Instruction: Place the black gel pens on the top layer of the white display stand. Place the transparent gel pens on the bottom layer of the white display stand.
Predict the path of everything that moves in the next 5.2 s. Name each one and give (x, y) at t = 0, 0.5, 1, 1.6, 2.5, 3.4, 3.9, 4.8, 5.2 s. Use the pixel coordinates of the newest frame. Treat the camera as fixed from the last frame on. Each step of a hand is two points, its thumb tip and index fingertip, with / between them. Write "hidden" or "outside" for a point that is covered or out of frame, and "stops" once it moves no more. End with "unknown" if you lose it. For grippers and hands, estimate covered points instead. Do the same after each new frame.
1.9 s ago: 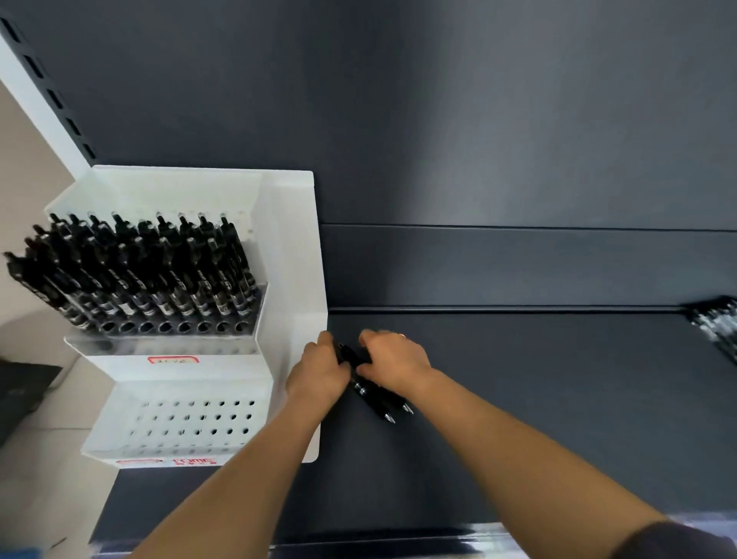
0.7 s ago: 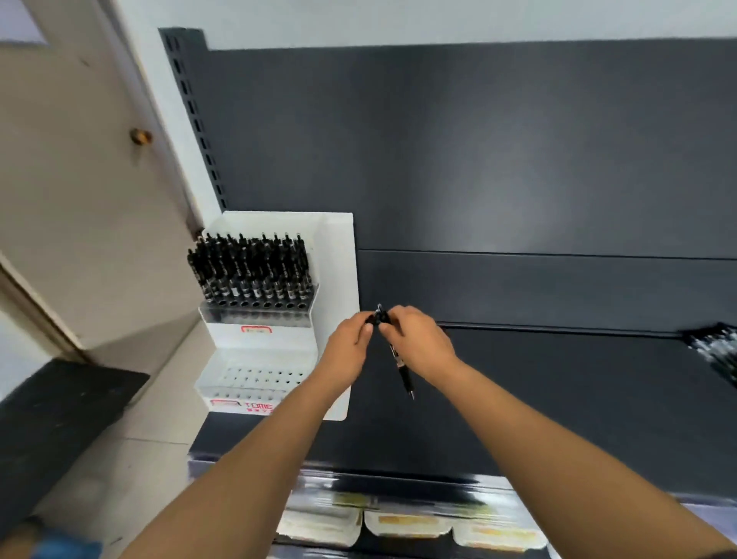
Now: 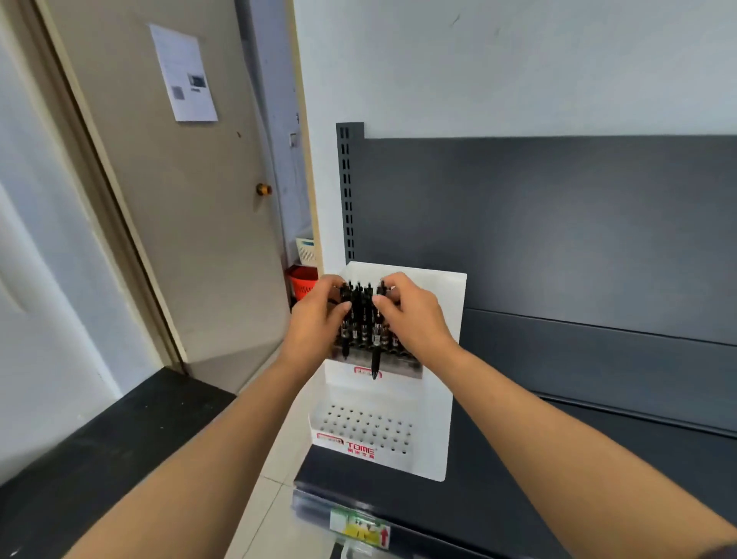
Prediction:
black gel pen: (346, 324) (335, 302) (332, 313) hidden hidden hidden hidden hidden hidden
black gel pen: (377, 335) (360, 299) (350, 316) hidden hidden hidden hidden hidden hidden
left hand: (347, 301)/(346, 283) (338, 288)/(339, 267) (333, 297)/(339, 286) (337, 291)/(340, 288) (539, 354)/(539, 353) outside outside outside outside
right hand: (374, 293)/(378, 288) (355, 276)/(360, 267) (344, 296)/(353, 288) (349, 291)/(352, 293) (539, 369)/(543, 363) outside outside outside outside

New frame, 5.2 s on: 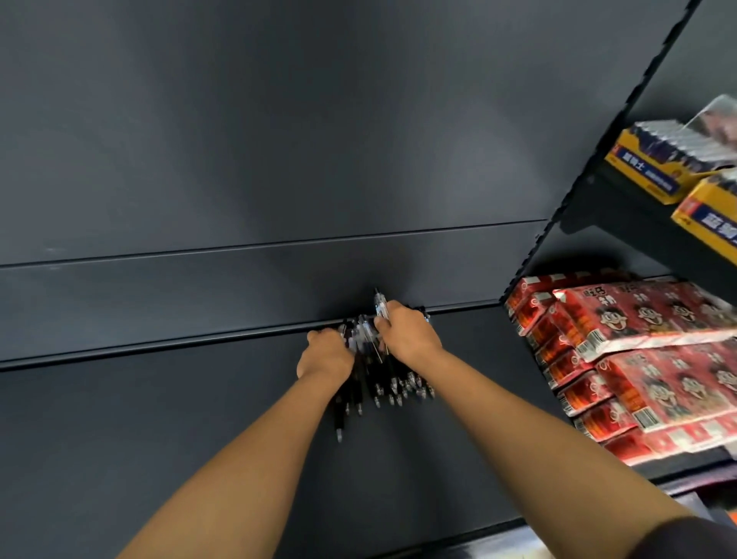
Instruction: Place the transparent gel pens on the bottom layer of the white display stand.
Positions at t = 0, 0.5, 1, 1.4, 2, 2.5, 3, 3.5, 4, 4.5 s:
transparent gel pen with black grip: (382, 311) (375, 316) (364, 318) (193, 324) outside outside outside outside outside outside
transparent gel pen with black grip: hidden hidden (357, 327) (168, 358) outside outside outside outside outside outside
transparent gel pen with black grip: (341, 403) (349, 402) (301, 371) (95, 383) hidden hidden outside outside outside outside
left hand: (340, 350)/(330, 343) (355, 358)/(335, 350) (315, 326)/(313, 337) (137, 322)/(138, 331) outside outside outside outside outside outside
right hand: (378, 313)/(385, 324) (370, 324)/(379, 333) (350, 322)/(364, 335) (149, 329)/(162, 346) outside outside outside outside outside outside

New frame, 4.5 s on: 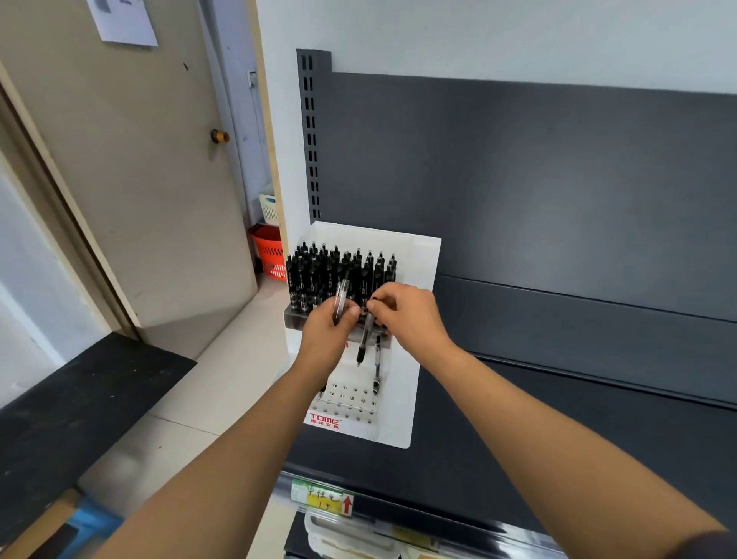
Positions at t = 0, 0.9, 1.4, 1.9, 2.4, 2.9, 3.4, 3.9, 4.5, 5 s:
transparent gel pen with black grip: (367, 331) (366, 365) stops
transparent gel pen with black grip: (340, 305) (338, 356) (347, 358) (362, 339) (357, 365) stops
transparent gel pen with black grip: hidden (339, 318) (340, 319) (347, 320) (336, 322) (342, 360) (345, 348) (357, 349) (353, 361) (326, 351)
left hand: (357, 305)/(360, 315) (353, 327)/(357, 322) (348, 321)/(339, 320) (345, 317)/(347, 318) (323, 323)/(335, 324) (336, 334)/(335, 326) (343, 329)/(338, 324) (328, 329)/(332, 324) (338, 333)/(343, 328) (577, 380)/(576, 379)
right hand: (370, 299)/(369, 305) (357, 325)/(362, 328) (343, 307)/(349, 311) (361, 298)/(365, 306) (352, 321)/(354, 328) (353, 322)/(362, 327) (335, 305)/(339, 309) (344, 317)/(346, 316) (354, 315)/(354, 311) (604, 387)/(596, 378)

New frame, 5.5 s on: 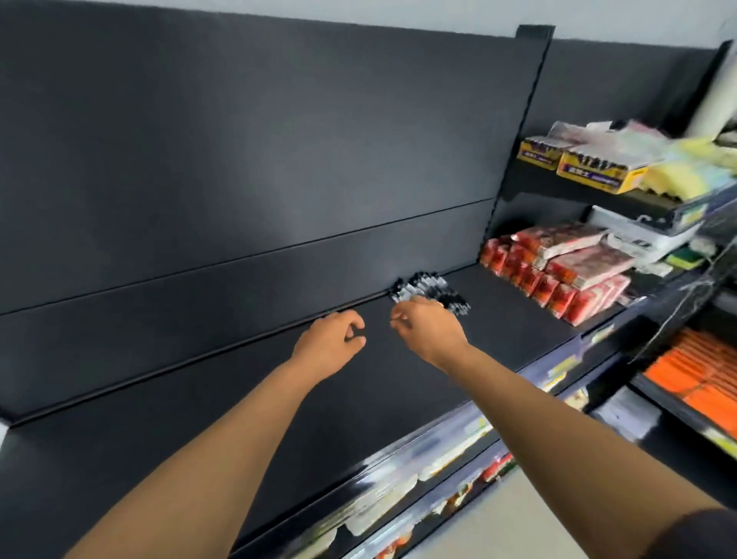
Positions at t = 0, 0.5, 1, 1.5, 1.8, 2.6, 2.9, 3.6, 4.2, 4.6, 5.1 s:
transparent gel pen with black grip: hidden hidden hidden (404, 308) (413, 310) (195, 422) outside outside outside outside outside
transparent gel pen with black grip: hidden hidden hidden hidden (411, 299) (192, 424) outside outside outside outside outside
transparent gel pen with black grip: hidden hidden (398, 311) (406, 312) (404, 303) (159, 420) outside outside outside outside outside
transparent gel pen with black grip: hidden hidden (387, 301) (392, 305) (359, 324) (151, 440) outside outside outside outside outside
left hand: (362, 336)/(362, 327) (419, 318)/(420, 301) (415, 313)/(399, 311) (409, 311)/(403, 305) (411, 325)/(408, 311) (180, 391)/(190, 398) outside outside outside outside outside
right hand: (394, 319)/(392, 315) (439, 299)/(433, 297) (423, 308)/(418, 300) (418, 306)/(426, 309) (424, 303)/(434, 307) (186, 430)/(186, 446) outside outside outside outside outside

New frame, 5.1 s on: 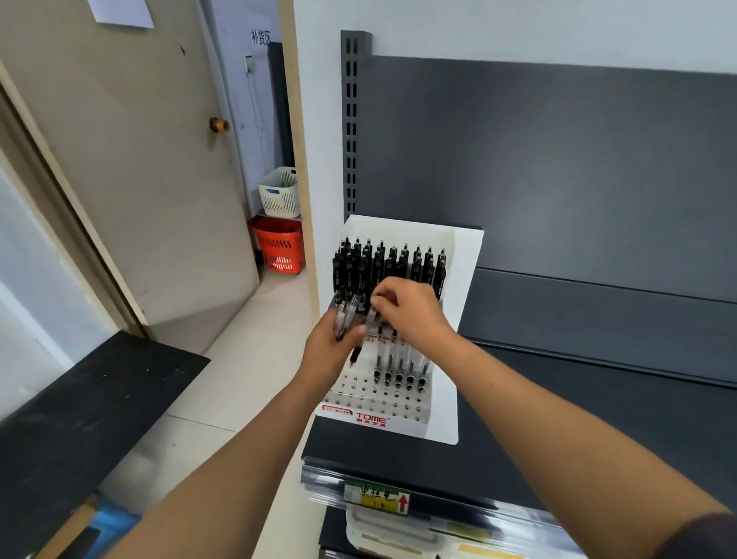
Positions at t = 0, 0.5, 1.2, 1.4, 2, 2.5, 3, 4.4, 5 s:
transparent gel pen with black grip: (365, 331) (371, 355) (365, 358) stops
transparent gel pen with black grip: (348, 319) (349, 329) (345, 341) (348, 338) (349, 329) (357, 327) (355, 353) stops
transparent gel pen with black grip: (340, 319) (341, 335) (333, 336) (327, 339) (320, 317) (323, 310) (315, 346) (329, 346) (326, 346)
left hand: (364, 322)/(360, 318) (347, 341)/(350, 338) (344, 338)/(347, 335) (351, 334)/(349, 326) (335, 319)/(340, 317) (330, 315)/(337, 293) (337, 326)/(338, 316) (328, 323)/(336, 320) (335, 322)/(343, 316)
right hand: (373, 295)/(371, 299) (368, 316)/(367, 322) (366, 310)/(360, 309) (357, 298)/(355, 306) (359, 292)/(364, 301) (356, 291)/(363, 296) (352, 316)/(358, 315) (345, 313)/(347, 312) (338, 314)/(348, 311)

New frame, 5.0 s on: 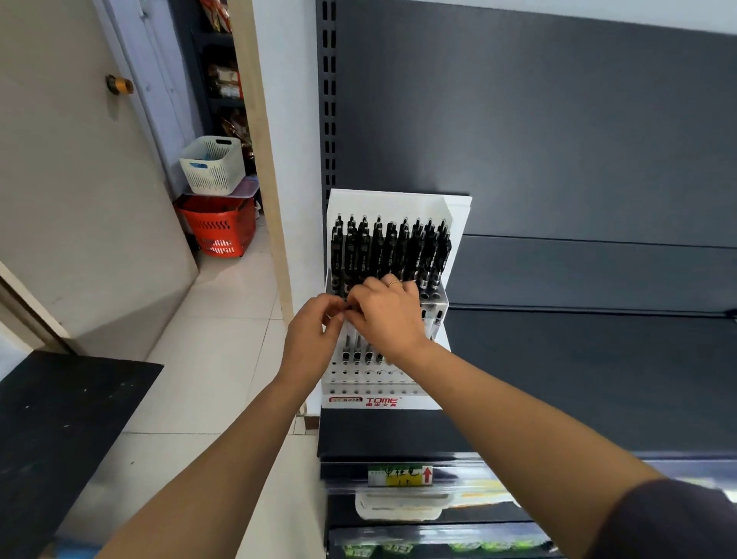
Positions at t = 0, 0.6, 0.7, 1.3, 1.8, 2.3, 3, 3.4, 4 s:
transparent gel pen with black grip: (347, 341) (410, 351) hidden hidden hidden hidden hidden hidden hidden
bunch of transparent gel pens: hidden hidden hidden hidden hidden outside (734, 325) (686, 331) (516, 413)
transparent gel pen with black grip: hidden hidden hidden hidden hidden hidden outside (690, 339) (530, 424)
left hand: (340, 312)/(349, 305) (638, 333)/(635, 329) (692, 352)/(690, 350) outside outside outside/(726, 316) outside/(728, 333) (700, 318)/(694, 320) (523, 399)/(531, 404)
right hand: (343, 303)/(350, 298) (671, 346)/(660, 341) (733, 365)/(717, 361) outside outside outside outside (692, 335)/(684, 334) (528, 395)/(515, 399)

